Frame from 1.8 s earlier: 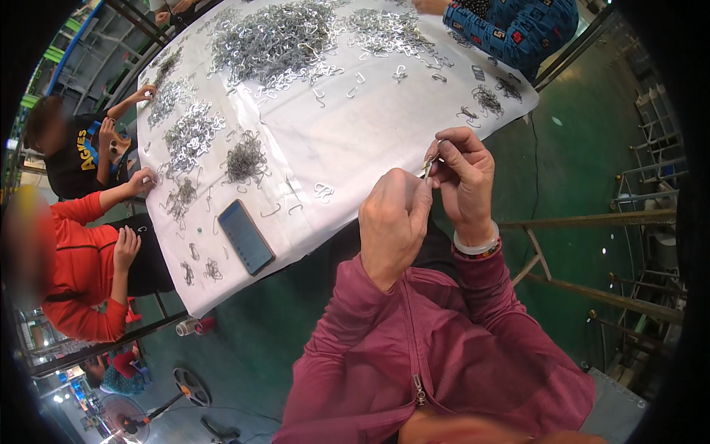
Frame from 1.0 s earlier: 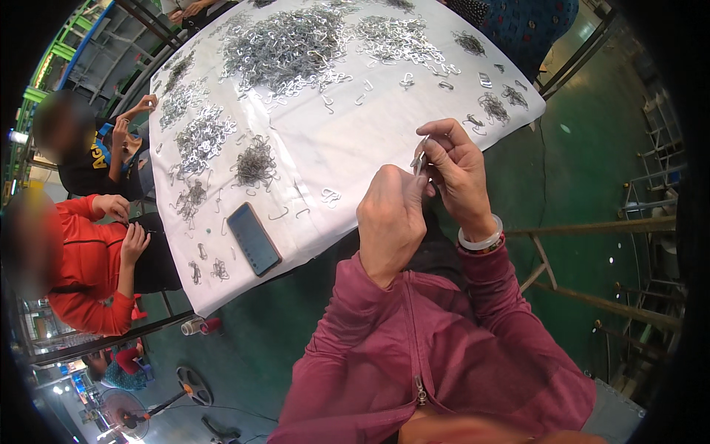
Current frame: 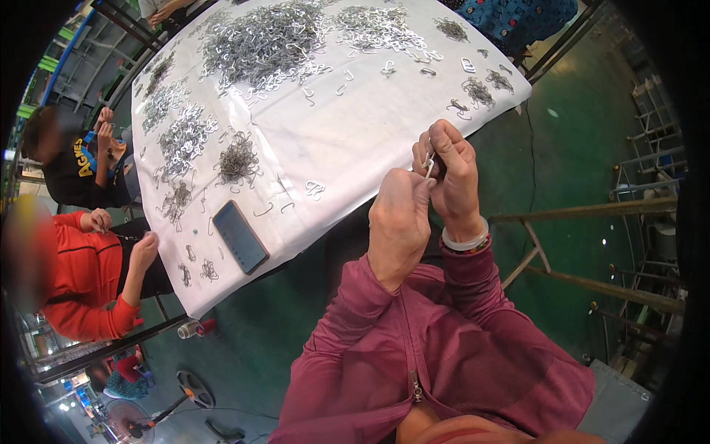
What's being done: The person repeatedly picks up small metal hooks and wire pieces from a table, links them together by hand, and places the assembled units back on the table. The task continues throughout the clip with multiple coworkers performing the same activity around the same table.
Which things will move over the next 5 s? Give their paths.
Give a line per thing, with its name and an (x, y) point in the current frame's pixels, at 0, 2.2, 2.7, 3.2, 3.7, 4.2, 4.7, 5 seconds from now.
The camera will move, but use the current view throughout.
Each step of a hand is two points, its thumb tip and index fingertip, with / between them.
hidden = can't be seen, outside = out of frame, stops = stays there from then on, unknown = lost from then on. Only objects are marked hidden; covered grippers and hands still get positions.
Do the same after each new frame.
silver hook with wire clip: (429, 165) (433, 167) (427, 171) (434, 176) (426, 175) (424, 170) (433, 175) (437, 181)
left hand: (429, 179)/(416, 186) (431, 188)/(424, 188) (424, 187)/(418, 190) (430, 197)/(422, 197) (424, 192)/(415, 194) (422, 187)/(411, 191) (429, 197)/(421, 194) (437, 199)/(427, 197)
right hand: (435, 124)/(437, 151) (441, 128)/(441, 153) (428, 127)/(431, 156) (441, 136)/(438, 160) (434, 135)/(431, 158) (433, 138)/(430, 160) (438, 144)/(439, 163) (441, 146)/(442, 168)

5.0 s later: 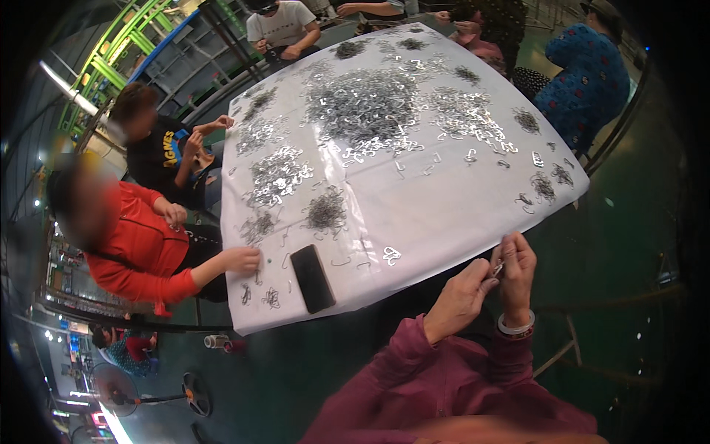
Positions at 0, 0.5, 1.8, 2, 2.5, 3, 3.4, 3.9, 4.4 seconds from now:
silver hook with wire clip: (497, 268) (508, 267) (445, 234) (447, 239) (466, 257) (471, 264) (471, 262) (471, 281) (468, 272)
left hand: (494, 283)/(487, 280) (503, 279)/(494, 282) (432, 233)/(434, 249) (432, 237)/(431, 252) (453, 249)/(448, 267) (461, 268)/(465, 273) (464, 262)/(465, 259) (463, 288)/(468, 282) (463, 279)/(467, 278)
right hand: (506, 238)/(503, 257) (518, 232)/(517, 255) (457, 241)/(454, 222) (458, 242)/(456, 234) (486, 255)/(482, 250) (480, 264)/(482, 257) (485, 263)/(484, 257) (481, 275)/(479, 270) (477, 268)/(473, 261)

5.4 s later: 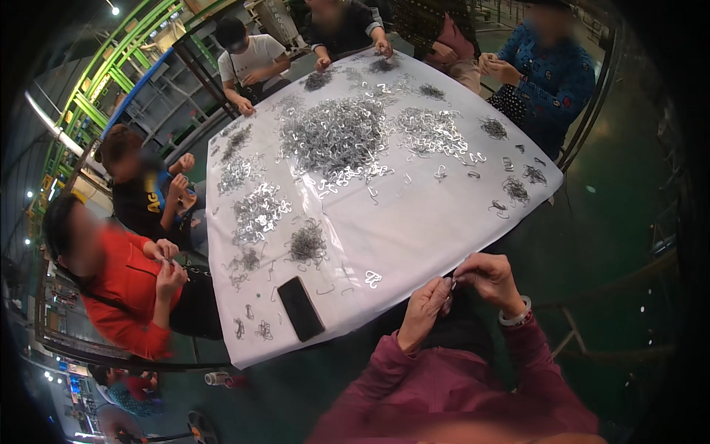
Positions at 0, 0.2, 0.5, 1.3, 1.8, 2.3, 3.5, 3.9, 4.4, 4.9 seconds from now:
silver hook with wire clip: (454, 282) (460, 276) (451, 278) (413, 241) (430, 261) (436, 289) (432, 266) (416, 252) (415, 237) hidden
flat silver hook: (440, 173) (440, 173) (440, 173) (440, 173) (440, 173) (440, 173) (440, 173) (440, 173) (440, 175) (421, 204)
thin wire hook: (440, 178) (440, 178) (440, 178) (440, 178) (440, 178) (440, 178) (440, 178) (440, 178) (440, 178) (421, 207)
left hand: (444, 278)/(450, 296) (455, 280)/(458, 296) (447, 279)/(451, 292) (402, 241)/(411, 257) (419, 266)/(414, 270) (428, 286)/(417, 293) (422, 265)/(424, 285) (415, 251)/(411, 268) (410, 232)/(405, 246) (412, 202)/(416, 188)
right hand: (460, 278)/(458, 273) (468, 271)/(467, 267) (464, 272)/(461, 270) (432, 249)/(419, 238) (457, 257)/(443, 257) (465, 274)/(451, 274) (443, 254)/(446, 253) (453, 232)/(447, 229) (444, 182)/(443, 171) (428, 200)/(424, 207)

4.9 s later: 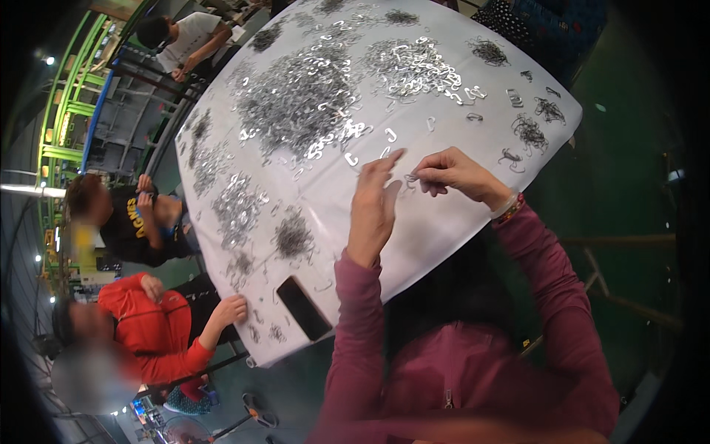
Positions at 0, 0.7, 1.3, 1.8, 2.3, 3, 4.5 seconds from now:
flat silver hook: (410, 180) (398, 193) (399, 210) (396, 227) (360, 246) hidden (412, 243)
thin wire hook: (410, 183) (403, 195) (404, 213) (404, 220) (476, 156) hidden hidden
left hand: (398, 182)/(400, 162) (387, 197)/(385, 191) (387, 213)/(384, 204) (388, 233)/(388, 231) (354, 248)/(355, 255) (352, 175)/(353, 172) (409, 248)/(405, 231)
right hand: (419, 172)/(416, 179) (425, 190)/(411, 188) (421, 196)/(409, 197) (419, 207)/(407, 204) (476, 144)/(474, 146) (426, 157)/(429, 132) (417, 240)/(409, 233)

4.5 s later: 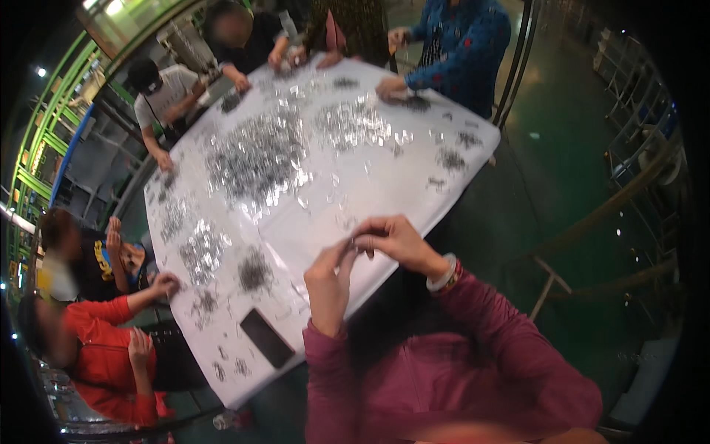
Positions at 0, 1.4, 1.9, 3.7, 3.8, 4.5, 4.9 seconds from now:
flat silver hook: (353, 241) (380, 260) (377, 266) (374, 273) (374, 273) (382, 270) (386, 271)
left hand: (353, 250)/(348, 236) (368, 272)/(363, 266) (376, 276)/(370, 273) (365, 266)/(370, 264) (365, 266)/(370, 264) (378, 267)/(376, 259) (381, 273)/(380, 266)
right hand: (358, 241)/(351, 237) (382, 251)/(376, 246) (381, 257)/(379, 251) (380, 267)/(375, 270) (381, 267)/(375, 268) (385, 268)/(379, 269) (388, 271)/(386, 271)

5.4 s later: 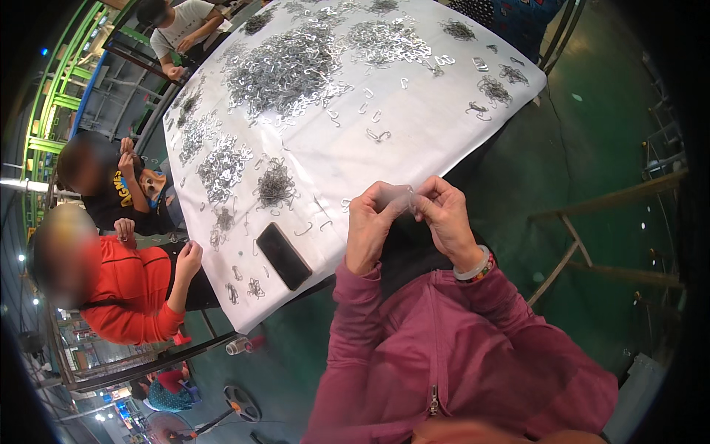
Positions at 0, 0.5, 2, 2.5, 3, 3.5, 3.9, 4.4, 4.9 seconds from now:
flat silver hook: (412, 200) (398, 182) (401, 190) (417, 168) (433, 161) (419, 154) (408, 149) (397, 143) (392, 144)
left hand: (406, 197)/(405, 190) (393, 180)/(390, 176) (397, 198)/(392, 180) (404, 190)/(400, 178) (433, 173)/(429, 159) (451, 164)/(442, 152) (437, 140)/(432, 129) (405, 151)/(404, 146) (396, 156)/(390, 144)
right hand: (411, 195)/(414, 195) (416, 171)/(401, 165) (405, 190)/(401, 197) (416, 174)/(416, 183) (441, 158)/(437, 166) (459, 156)/(451, 163) (448, 138)/(443, 139) (406, 140)/(409, 144) (397, 140)/(396, 146)

